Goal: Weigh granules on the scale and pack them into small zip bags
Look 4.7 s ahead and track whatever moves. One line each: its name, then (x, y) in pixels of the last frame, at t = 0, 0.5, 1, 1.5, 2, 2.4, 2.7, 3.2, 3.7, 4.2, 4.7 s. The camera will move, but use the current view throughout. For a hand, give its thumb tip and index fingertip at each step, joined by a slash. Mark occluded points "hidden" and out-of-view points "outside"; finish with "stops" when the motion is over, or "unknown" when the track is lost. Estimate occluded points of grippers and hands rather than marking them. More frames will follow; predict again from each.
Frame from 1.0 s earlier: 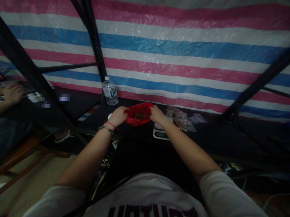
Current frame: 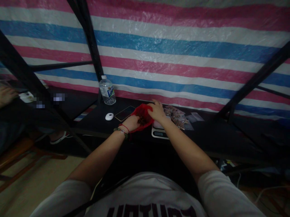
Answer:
left hand: (140, 123)/(141, 122) (145, 123)/(142, 117) (143, 119)/(141, 118) (140, 123)/(136, 121) (137, 121)/(137, 119) (137, 118)/(139, 115) (137, 117)/(139, 113) (133, 122)/(133, 123) (135, 121)/(134, 120) (135, 119)/(136, 119) (135, 116)/(140, 114)
right hand: (150, 110)/(148, 106) (164, 120)/(164, 115) (146, 118)/(147, 113) (142, 119)/(142, 118) (140, 122)/(137, 120) (138, 122)/(136, 118) (138, 122)/(137, 117) (143, 121)/(140, 117) (139, 119)/(138, 119) (138, 120)/(135, 119) (138, 121)/(137, 116)

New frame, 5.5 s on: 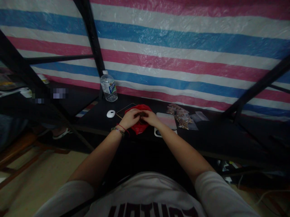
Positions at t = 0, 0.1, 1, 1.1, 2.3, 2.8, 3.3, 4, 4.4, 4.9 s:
small clear measuring cup: (143, 115) (143, 115) hidden hidden (141, 116) (162, 114) (169, 119) stops
small clear zip bag: (193, 125) (193, 125) (193, 125) (193, 125) (193, 125) (193, 125) (193, 125) (194, 124) (197, 121) (202, 115)
left hand: (139, 116)/(143, 112) (140, 116)/(143, 112) (144, 115)/(145, 111) (144, 115)/(145, 112) (130, 106)/(143, 103) (140, 117)/(142, 116) (138, 120)/(139, 120) stops
right hand: (141, 118)/(139, 112) (141, 118)/(138, 112) (140, 118)/(142, 107) (141, 118)/(142, 106) (138, 120)/(138, 113) (159, 117)/(160, 113) (176, 117)/(177, 113) (192, 127)/(194, 123) (201, 125)/(201, 122) (211, 118)/(209, 114)

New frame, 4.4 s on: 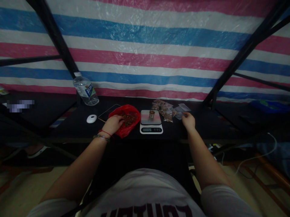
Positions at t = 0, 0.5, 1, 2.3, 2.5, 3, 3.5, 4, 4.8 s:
small clear measuring cup: (151, 115) (151, 115) (151, 115) (151, 115) (151, 115) (151, 115) (151, 115) (151, 115) (144, 119)
small clear zip bag: (179, 113) (181, 107) (147, 125) (143, 129) (143, 130) (143, 131) (140, 135) (136, 130) (132, 124)
left hand: (125, 121)/(125, 120) (125, 121)/(125, 120) (141, 126)/(142, 130) (142, 131)/(141, 137) (141, 133)/(140, 137) (143, 134)/(141, 138) (144, 142)/(146, 127) (142, 136)/(142, 124) (139, 129)/(136, 119)
right hand: (183, 117)/(184, 114) (189, 109)/(188, 105) (156, 120)/(154, 119) (145, 131)/(146, 135) (147, 130)/(147, 133) (146, 133)/(141, 135) (141, 138)/(139, 134) (148, 123)/(147, 121) (143, 124)/(144, 117)

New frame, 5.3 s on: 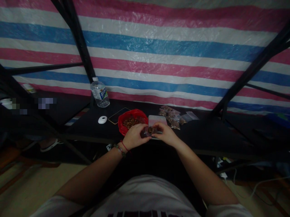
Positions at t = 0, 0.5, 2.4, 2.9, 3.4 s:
small clear measuring cup: (152, 130) (154, 130) (130, 121) (127, 123) (131, 119)
small clear zip bag: (145, 132) (148, 133) hidden (119, 120) (120, 120)
right hand: (153, 135)/(152, 129) (154, 137)/(151, 126) (131, 124)/(127, 122) (130, 128)/(126, 126) (133, 123)/(130, 123)

